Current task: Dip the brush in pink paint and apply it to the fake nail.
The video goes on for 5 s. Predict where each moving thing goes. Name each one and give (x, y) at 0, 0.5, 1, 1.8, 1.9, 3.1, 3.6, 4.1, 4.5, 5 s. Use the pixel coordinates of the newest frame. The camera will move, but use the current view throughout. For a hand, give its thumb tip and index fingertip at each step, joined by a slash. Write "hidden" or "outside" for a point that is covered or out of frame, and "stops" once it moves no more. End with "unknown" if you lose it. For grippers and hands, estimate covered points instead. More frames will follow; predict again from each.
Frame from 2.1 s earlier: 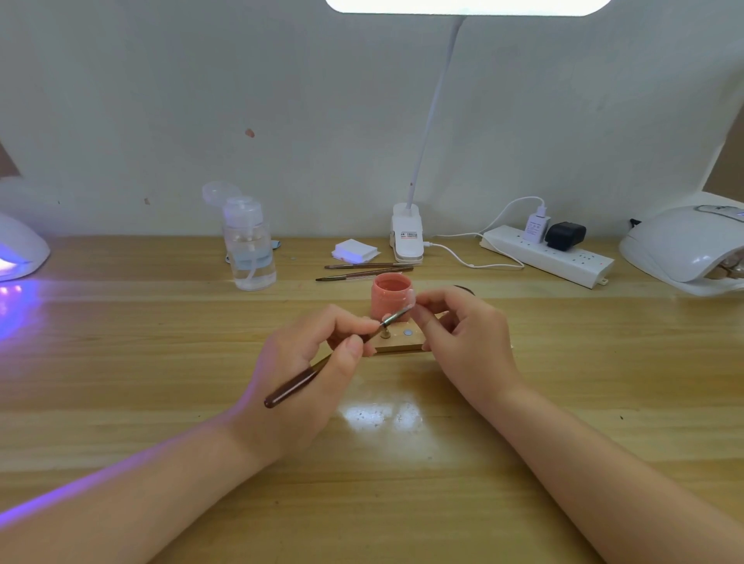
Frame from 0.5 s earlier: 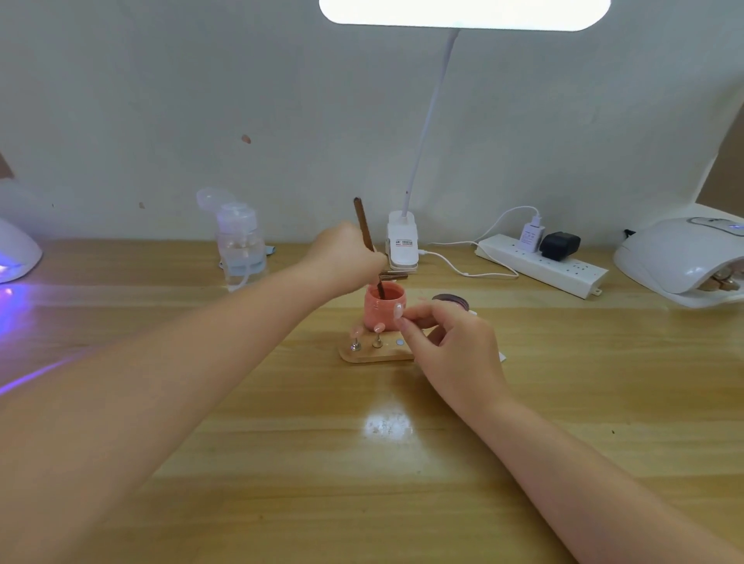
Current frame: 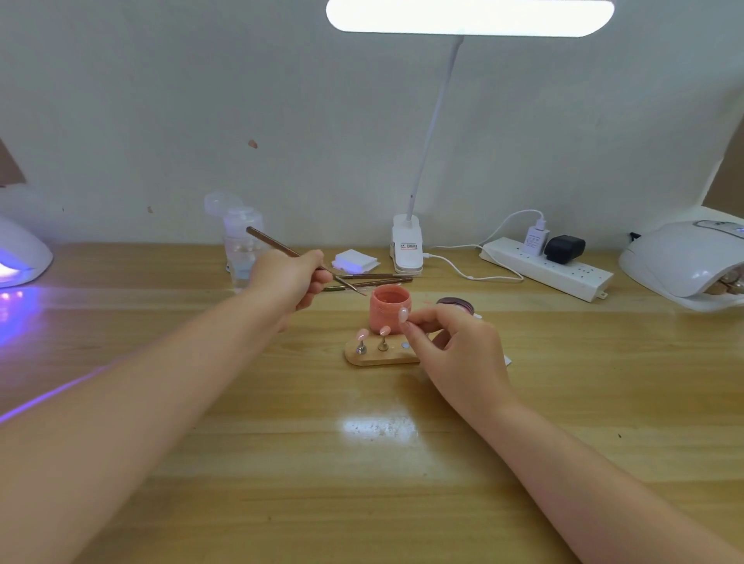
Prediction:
brown-handled nail brush: (305, 261) (301, 269) (294, 272) (334, 353) (328, 359) (325, 342) (319, 348) (367, 248) (373, 261) (312, 265)
left hand: (317, 259)/(323, 269) (314, 266)/(322, 274) (312, 265)/(317, 271) (357, 337)/(373, 331) (354, 339)/(369, 338) (347, 331)/(364, 326) (353, 331)/(365, 333) (375, 252)/(374, 267) (378, 275)/(381, 277) (320, 268)/(328, 270)

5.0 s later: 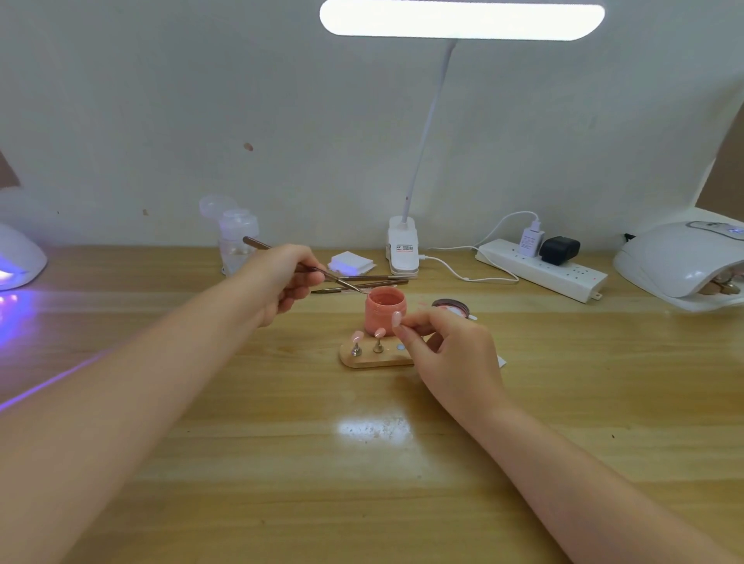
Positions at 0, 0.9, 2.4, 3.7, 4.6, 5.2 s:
brown-handled nail brush: (307, 267) (295, 269) (336, 351) (326, 352) (334, 261) (367, 260)
left hand: (316, 270)/(323, 273) (307, 265)/(316, 270) (356, 339)/(377, 330) (356, 333)/(369, 329) (353, 256)/(359, 270) (370, 268)/(377, 279)

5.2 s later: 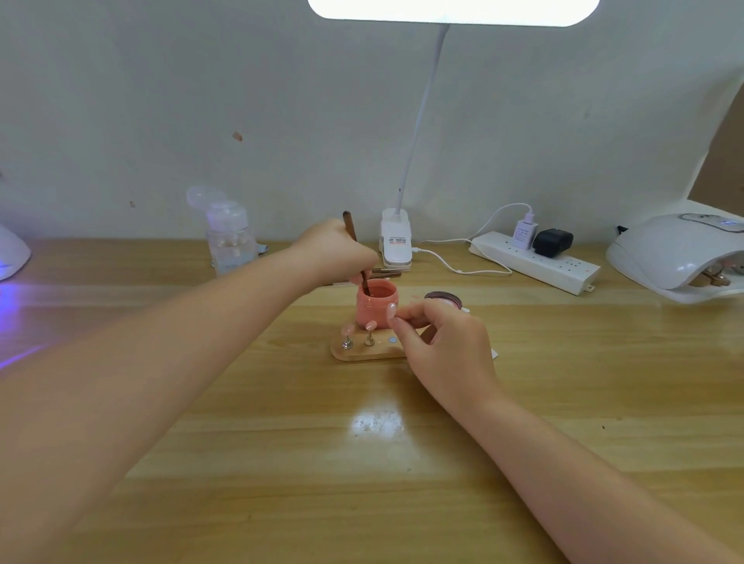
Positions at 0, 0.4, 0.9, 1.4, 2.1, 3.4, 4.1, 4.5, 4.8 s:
brown-handled nail brush: (358, 252) (309, 252) (292, 260) (283, 260) (319, 351) (308, 330) (320, 338) stops
left hand: (361, 260)/(368, 271) (317, 259)/(329, 263) (302, 263)/(313, 266) (296, 250)/(310, 258) (345, 341)/(366, 337) (332, 314)/(348, 311) (343, 322)/(360, 312) stops

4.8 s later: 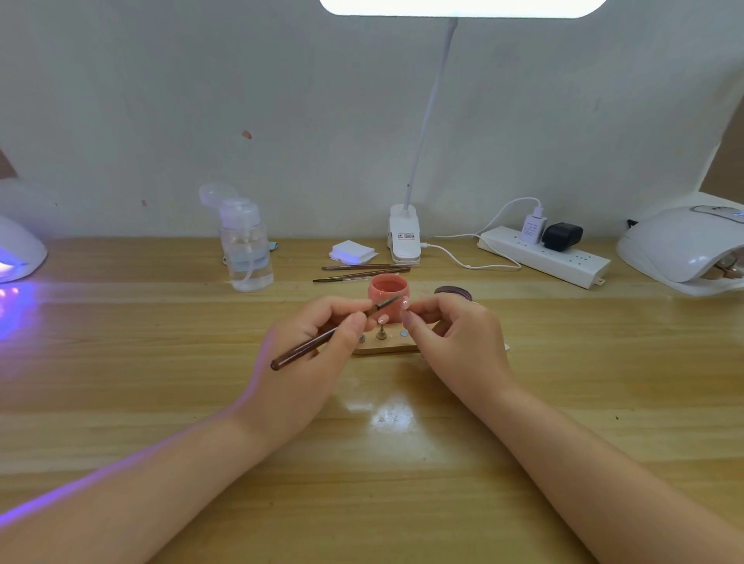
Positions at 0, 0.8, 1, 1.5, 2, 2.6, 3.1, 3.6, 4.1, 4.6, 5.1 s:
brown-handled nail brush: (335, 333) (323, 337) (322, 327) (323, 325) (316, 332) (372, 243) (362, 237) (324, 243) (299, 260) (339, 342) (340, 352)
left hand: (361, 318)/(377, 308) (345, 318)/(366, 322) (344, 309)/(362, 313) (341, 309)/(361, 314) (340, 317)/(360, 320) (380, 246)/(380, 254) (367, 234)/(368, 241) (330, 246)/(332, 249) (315, 249)/(325, 253) (362, 326)/(385, 309) (366, 335)/(385, 323)

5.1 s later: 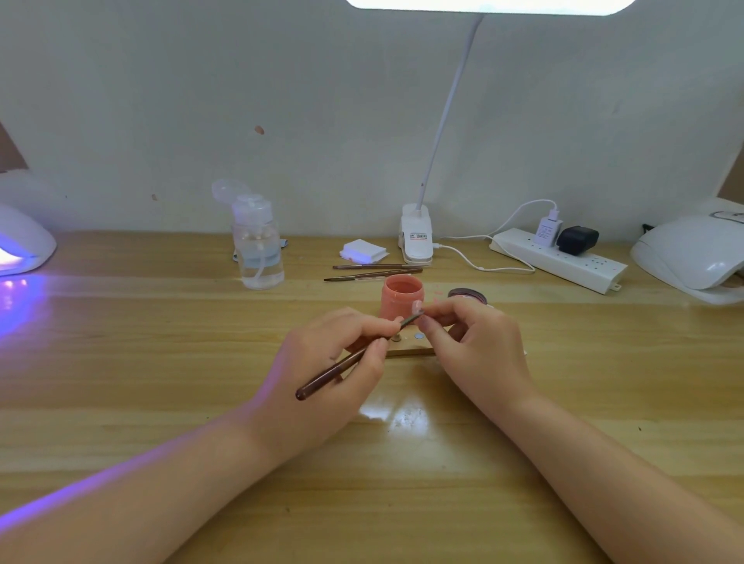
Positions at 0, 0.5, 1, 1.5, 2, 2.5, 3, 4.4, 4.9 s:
brown-handled nail brush: (358, 355) (350, 351) (353, 350) (337, 332) (346, 338) (314, 329) (313, 326) (316, 320) (349, 251)
fake nail on a metal stand: (418, 310) (419, 309) (421, 310) (427, 303) (423, 305) (418, 319) (391, 325) stops
fake nail on a metal stand: hidden hidden hidden hidden hidden hidden (442, 325) (410, 324) (410, 322)
wooden nail stand base: (418, 342) (418, 342) (418, 342) (418, 342) (418, 342) (418, 342) (418, 342) (391, 340) (391, 340)
left hand: (384, 338)/(405, 326) (378, 333)/(396, 328) (381, 330)/(399, 324) (363, 312)/(378, 301) (376, 319)/(390, 311) (334, 308)/(359, 311) (328, 304)/(354, 309) (331, 298)/(352, 300) (366, 243)/(372, 251)
right hand: (420, 318)/(417, 316) (418, 316)/(417, 317) (418, 314)/(417, 316) (425, 305)/(422, 302) (420, 310)/(419, 307) (419, 320)/(419, 326) (433, 320)/(439, 325) (411, 320)/(413, 331) (409, 326)/(409, 332)

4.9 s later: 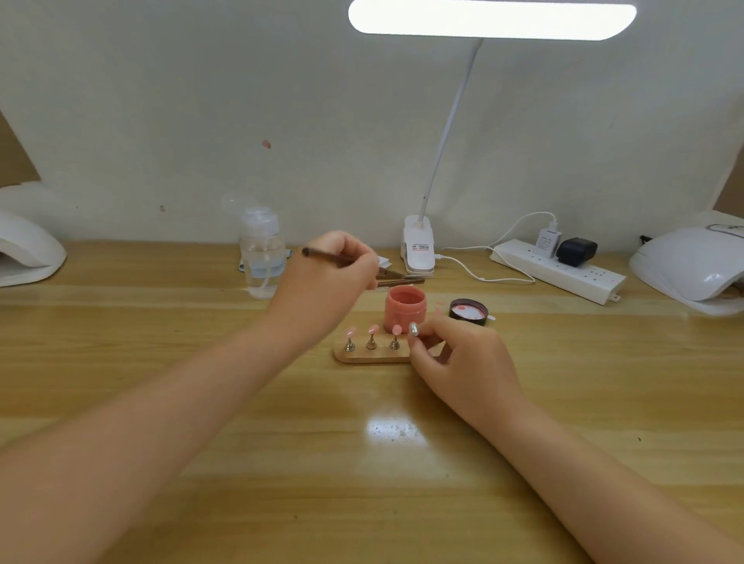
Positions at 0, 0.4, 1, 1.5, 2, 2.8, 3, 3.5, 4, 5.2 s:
brown-handled nail brush: (355, 264) (400, 257) (343, 257) (324, 263) (310, 264) (314, 331) (260, 333) (188, 333) (215, 334) (212, 259)
fake nail on a metal stand: (414, 333) (411, 333) (409, 334) (410, 331) (414, 328) (420, 323) (419, 319) (303, 266) (302, 269) (322, 256)
left hand: (371, 256)/(377, 264) (405, 259)/(402, 265) (348, 258)/(355, 263) (331, 261)/(338, 268) (321, 257)/(334, 263) (334, 316)/(354, 307) (278, 316)/(300, 307) (209, 307)/(233, 279) (235, 312)/(254, 282) (230, 233)/(256, 231)
right hand: (413, 336)/(412, 342) (411, 339)/(412, 341) (411, 342)/(411, 343) (413, 340)/(412, 342) (413, 337)/(414, 337) (422, 335)/(418, 334) (420, 333)/(416, 332) (305, 269)/(300, 270) (303, 273)/(298, 270) (317, 254)/(318, 260)

